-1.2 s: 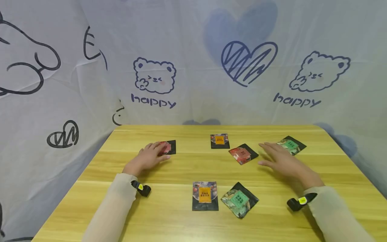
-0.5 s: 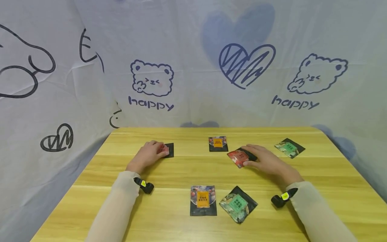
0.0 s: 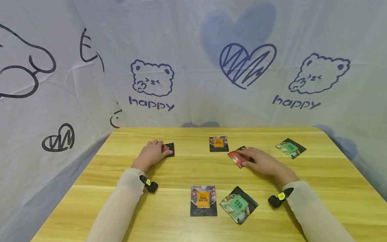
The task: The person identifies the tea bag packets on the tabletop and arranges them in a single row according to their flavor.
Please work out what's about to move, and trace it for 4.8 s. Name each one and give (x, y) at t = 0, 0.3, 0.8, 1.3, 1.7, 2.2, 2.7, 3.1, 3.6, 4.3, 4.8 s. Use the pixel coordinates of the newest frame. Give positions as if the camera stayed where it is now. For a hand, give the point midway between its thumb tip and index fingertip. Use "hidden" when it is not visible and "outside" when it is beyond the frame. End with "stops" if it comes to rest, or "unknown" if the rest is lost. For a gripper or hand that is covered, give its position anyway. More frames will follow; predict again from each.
red tea bag packet: (166, 150) (166, 152) (168, 155) (166, 155) (169, 155) (171, 158) (171, 161) (170, 165) stops
red tea bag packet: (242, 157) (242, 157) (242, 158) (243, 158) (244, 158) (244, 159) (244, 159) (246, 159) (248, 159) (250, 161) (250, 162)
left hand: (167, 147) (168, 148) (171, 152) (164, 154) (167, 154) (169, 157) (171, 159) (170, 162) stops
right hand: (236, 155) (236, 155) (236, 156) (237, 156) (238, 156) (238, 156) (238, 156) (239, 156) (242, 156) (247, 156) (242, 160)

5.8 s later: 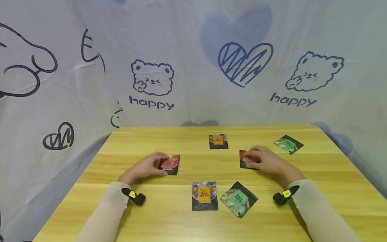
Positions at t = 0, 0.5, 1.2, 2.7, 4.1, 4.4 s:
red tea bag packet: (250, 159) (250, 160) (249, 161) (232, 164) (213, 166) (208, 167)
right hand: (241, 159) (242, 158) (242, 159) (224, 162) (206, 163) (201, 164)

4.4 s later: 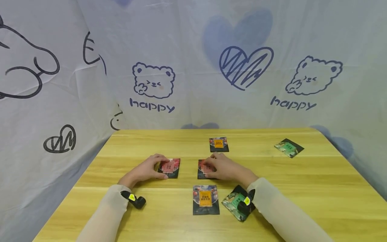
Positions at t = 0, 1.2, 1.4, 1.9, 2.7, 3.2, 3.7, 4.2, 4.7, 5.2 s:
red tea bag packet: (209, 169) (197, 170) (195, 170) (192, 169) stops
right hand: (201, 167) (192, 168) (189, 167) (186, 166) (184, 164) (184, 164) (184, 164) (188, 161) (194, 161) (198, 168)

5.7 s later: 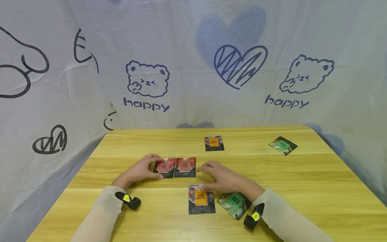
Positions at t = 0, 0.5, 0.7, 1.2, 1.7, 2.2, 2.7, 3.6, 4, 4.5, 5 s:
orange tea bag packet: (202, 199) (202, 199) (202, 199) (202, 199) (202, 200) (203, 198) (204, 196) (208, 189) (209, 186) (209, 185) (210, 180)
right hand: (196, 176) (195, 185) (195, 190) (194, 196) (194, 197) (194, 196) (196, 193) (200, 187) (201, 184) (201, 184) (202, 178)

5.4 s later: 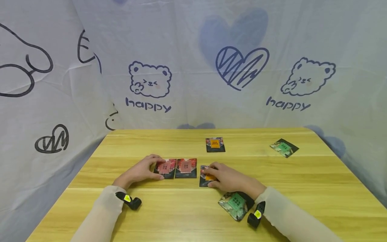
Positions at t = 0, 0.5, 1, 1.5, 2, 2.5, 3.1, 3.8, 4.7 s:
orange tea bag packet: (210, 177) (210, 172) (209, 170) stops
right hand: (203, 174) (203, 170) (202, 168) (201, 167) (201, 166) (203, 161) (207, 149) (207, 141) (208, 143)

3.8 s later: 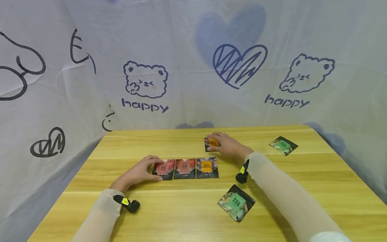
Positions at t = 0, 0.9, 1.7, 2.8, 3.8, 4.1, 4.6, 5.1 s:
orange tea bag packet: (213, 145) (214, 145) (217, 145) (225, 150) (229, 156) (230, 158) (231, 161) (231, 164)
right hand: (206, 141) (206, 143) (210, 144) (217, 148) (222, 154) (222, 155) (223, 159) (223, 163)

